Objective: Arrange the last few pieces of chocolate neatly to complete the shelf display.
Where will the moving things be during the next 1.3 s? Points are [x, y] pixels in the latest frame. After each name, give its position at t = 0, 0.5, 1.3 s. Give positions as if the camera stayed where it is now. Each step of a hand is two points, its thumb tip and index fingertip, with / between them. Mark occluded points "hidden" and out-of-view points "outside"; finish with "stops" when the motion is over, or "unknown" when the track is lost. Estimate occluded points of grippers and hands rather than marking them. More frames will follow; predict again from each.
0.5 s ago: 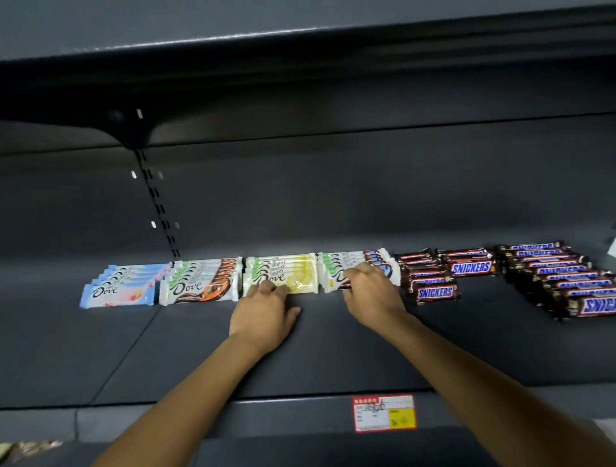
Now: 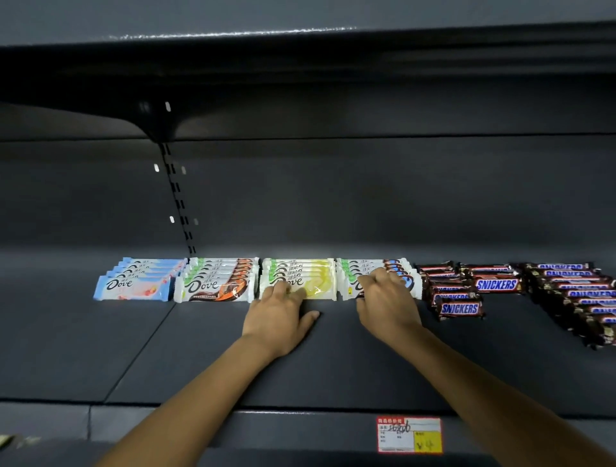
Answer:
stack of light blue Dove bars: [140, 280] [129, 279] [124, 277]
left hand: [316, 310]/[302, 292] [164, 302]/[169, 293] [147, 290]/[149, 288]
right hand: [361, 292]/[361, 277] [263, 292]/[257, 285] [225, 285]/[220, 271]

